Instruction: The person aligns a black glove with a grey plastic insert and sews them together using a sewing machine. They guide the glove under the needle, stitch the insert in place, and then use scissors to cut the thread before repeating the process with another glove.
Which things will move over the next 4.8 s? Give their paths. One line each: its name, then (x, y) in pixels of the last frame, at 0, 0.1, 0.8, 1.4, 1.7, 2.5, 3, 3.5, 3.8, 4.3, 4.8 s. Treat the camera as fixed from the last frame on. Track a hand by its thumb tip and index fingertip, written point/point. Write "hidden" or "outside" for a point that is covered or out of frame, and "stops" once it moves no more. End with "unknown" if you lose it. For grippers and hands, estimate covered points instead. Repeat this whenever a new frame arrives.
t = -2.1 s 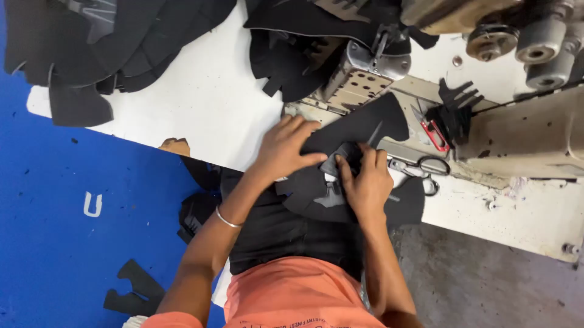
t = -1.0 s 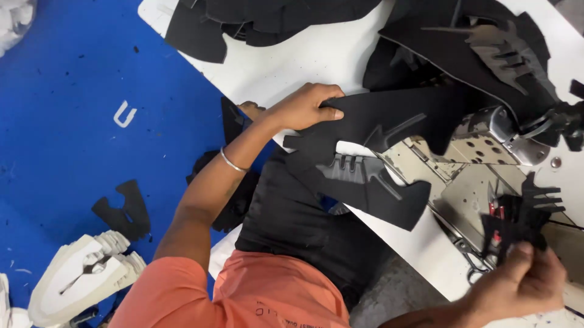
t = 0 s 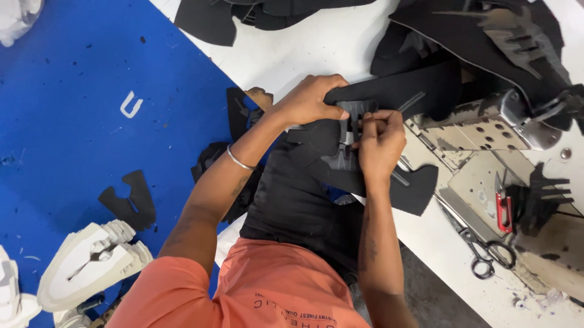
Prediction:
black fabric upper with grey trim: (365, 132) (363, 132) (360, 133) (366, 133) (370, 132) (377, 129) (367, 130) (370, 134) (374, 135) (356, 117) (357, 117)
grey pronged plastic insert: (356, 117) (355, 118) (357, 118) (484, 243) (550, 307) outside (576, 323) stops
grey pronged plastic insert: hidden hidden hidden hidden hidden hidden (544, 205) (574, 226) (546, 224) (348, 117) (350, 115)
left hand: (345, 117)/(346, 89) (345, 115)/(347, 85) (346, 114)/(351, 86) (354, 114)/(358, 89) (358, 113)/(362, 86) (362, 111)/(367, 86) (356, 108)/(360, 83) (357, 117)/(361, 90) (353, 124)/(354, 108) (337, 93)/(339, 84) (338, 109)/(334, 90)
right hand: (368, 113)/(370, 119) (368, 114)/(371, 118) (369, 113)/(370, 118) (487, 257)/(489, 259) (558, 326)/outside outside (547, 209)/(567, 210) outside (572, 242)/(571, 248) (372, 109)/(372, 107) (370, 106)/(370, 103)

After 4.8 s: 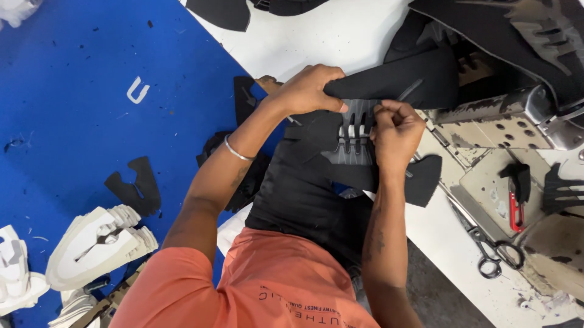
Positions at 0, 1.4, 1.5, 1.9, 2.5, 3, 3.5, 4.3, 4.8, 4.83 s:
black fabric upper with grey trim: (365, 118) (497, 215) (493, 212) (487, 214) (474, 211) (475, 215) (473, 227) (465, 221) (469, 214) (469, 214)
grey pronged plastic insert: (358, 117) (491, 226) (493, 227) (482, 229) (469, 216) (468, 221) (456, 232) (440, 228) (430, 226) (430, 226)
left hand: (345, 110)/(342, 90) (480, 211)/(495, 200) (487, 215)/(500, 200) (475, 215)/(485, 203) (464, 203)/(475, 194) (462, 209)/(479, 199) (446, 216)/(462, 212) (435, 219)/(449, 211) (453, 222)/(472, 212) (452, 222)/(469, 214)
right hand: (379, 108)/(379, 105) (499, 230)/(527, 214) (501, 233)/(522, 218) (504, 237)/(519, 218) (491, 225)/(506, 203) (499, 233)/(513, 210) (488, 245)/(505, 220) (443, 239)/(485, 216) (435, 236)/(474, 212) (435, 236)/(473, 212)

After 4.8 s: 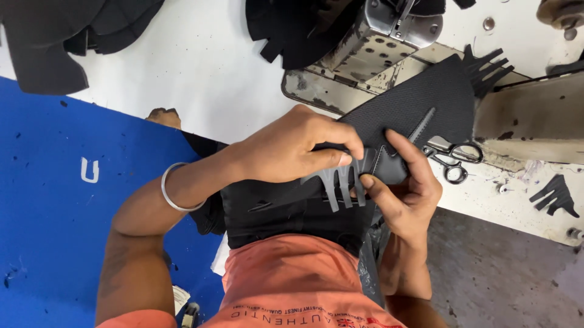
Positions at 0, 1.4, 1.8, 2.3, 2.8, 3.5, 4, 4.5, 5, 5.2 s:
black fabric upper with grey trim: (374, 144) (326, 56) (334, 41) (336, 38) (335, 30) (326, 34) (327, 37) stops
grey pronged plastic insert: (345, 175) (334, 55) (344, 40) (343, 40) hidden hidden (330, 32) (331, 33) (330, 35) (334, 38)
left hand: (347, 165)/(360, 149) (337, 31)/(358, 21) (344, 18)/(363, 7) (346, 15)/outside (357, 54)/(372, 28) (367, 57)/(366, 47) (360, 75)/(367, 43) (352, 73)/(367, 51) (362, 83)/(365, 57) (356, 90)/(369, 58)
right hand: (366, 178)/(389, 136) (359, 67)/(404, 18) (369, 49)/(411, 5) (371, 46)/(416, 8) (378, 83)/(377, 76) (391, 71)/(407, 53) (380, 73)/(397, 51) (382, 71)/(401, 41) (381, 74)/(397, 49) (386, 73)/(405, 43)

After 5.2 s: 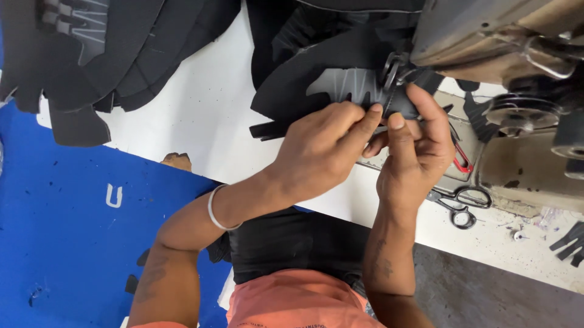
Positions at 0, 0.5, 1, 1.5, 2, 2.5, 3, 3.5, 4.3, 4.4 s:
black fabric upper with grey trim: (342, 84) (340, 89) (347, 86) (347, 75) (343, 79) (368, 98) (369, 87) (377, 84) (353, 63) (353, 63)
grey pronged plastic insert: (345, 86) (365, 91) (352, 90) (359, 84) (355, 77) (384, 114) (392, 98) (396, 99) (369, 79) (369, 79)
black-handled metal scissors: (449, 201) (449, 201) (449, 201) (449, 201) (449, 201) (449, 201) (449, 201) (449, 201) (393, 195) (352, 193)
left hand: (366, 132)/(378, 105) (366, 115)/(381, 75) (375, 93)/(364, 67) (370, 77)/(367, 45) (372, 62)/(375, 43) (376, 92)/(383, 79) (380, 79)/(384, 63) (350, 100)/(352, 69) (282, 17)/outside (280, 17)/(272, 5)
right hand: (394, 116)/(411, 90) (387, 112)/(419, 87) (386, 107)/(420, 81) (388, 95)/(423, 75) (391, 94)/(425, 74) (563, 215)/outside unknown

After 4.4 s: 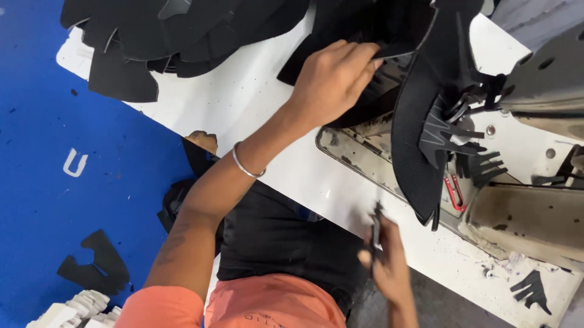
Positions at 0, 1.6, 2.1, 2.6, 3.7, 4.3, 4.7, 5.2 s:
black fabric upper with grey trim: (431, 118) (428, 126) (445, 154) (441, 147) (461, 158) (434, 158) (441, 170) (429, 141)
grey pronged plastic insert: (443, 137) (441, 146) (453, 156) (452, 146) (488, 174) (451, 172) (444, 175) (435, 157)
black-handled metal scissors: (376, 228) (435, 220) stops
black fabric upper with stitched grey inserts: (383, 32) hidden (401, 38) stops
right hand: (363, 247)/(374, 216) (458, 220)/(455, 187) (549, 198)/(571, 188) (449, 156)/(463, 139) (421, 187)/(475, 165) (459, 206)/(460, 187) (442, 223)/(482, 207) (457, 156)/(468, 157)

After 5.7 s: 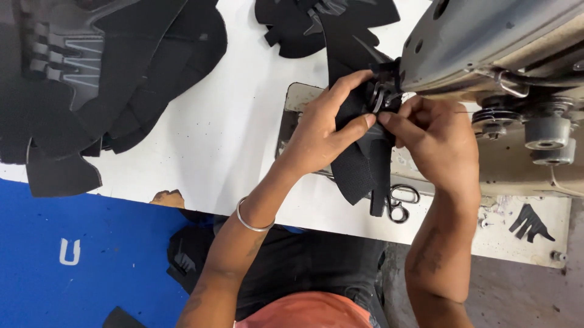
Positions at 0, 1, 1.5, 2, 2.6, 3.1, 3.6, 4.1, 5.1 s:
black fabric upper with grey trim: (363, 114) (365, 111) (369, 115) (368, 117) (367, 118) (360, 115) (348, 107) (346, 97) (377, 126)
grey pronged plastic insert: (374, 129) (382, 124) (388, 127) (387, 127) (386, 127) (375, 128) (362, 103) (357, 97) (376, 118)
left hand: (372, 118)/(367, 71) (382, 113)/(365, 69) (389, 116)/(369, 71) (391, 116)/(365, 71) (387, 115)/(364, 70) (369, 115)/(359, 76) (358, 98)/(381, 69) (367, 96)/(378, 75) (363, 109)/(365, 83)
right hand: (385, 114)/(398, 126) (405, 107)/(401, 113) (405, 112)/(410, 122) (403, 113)/(401, 120) (400, 112)/(413, 106) (384, 118)/(373, 78) (372, 116)/(398, 84) (370, 112)/(408, 88) (422, 161)/(458, 127)

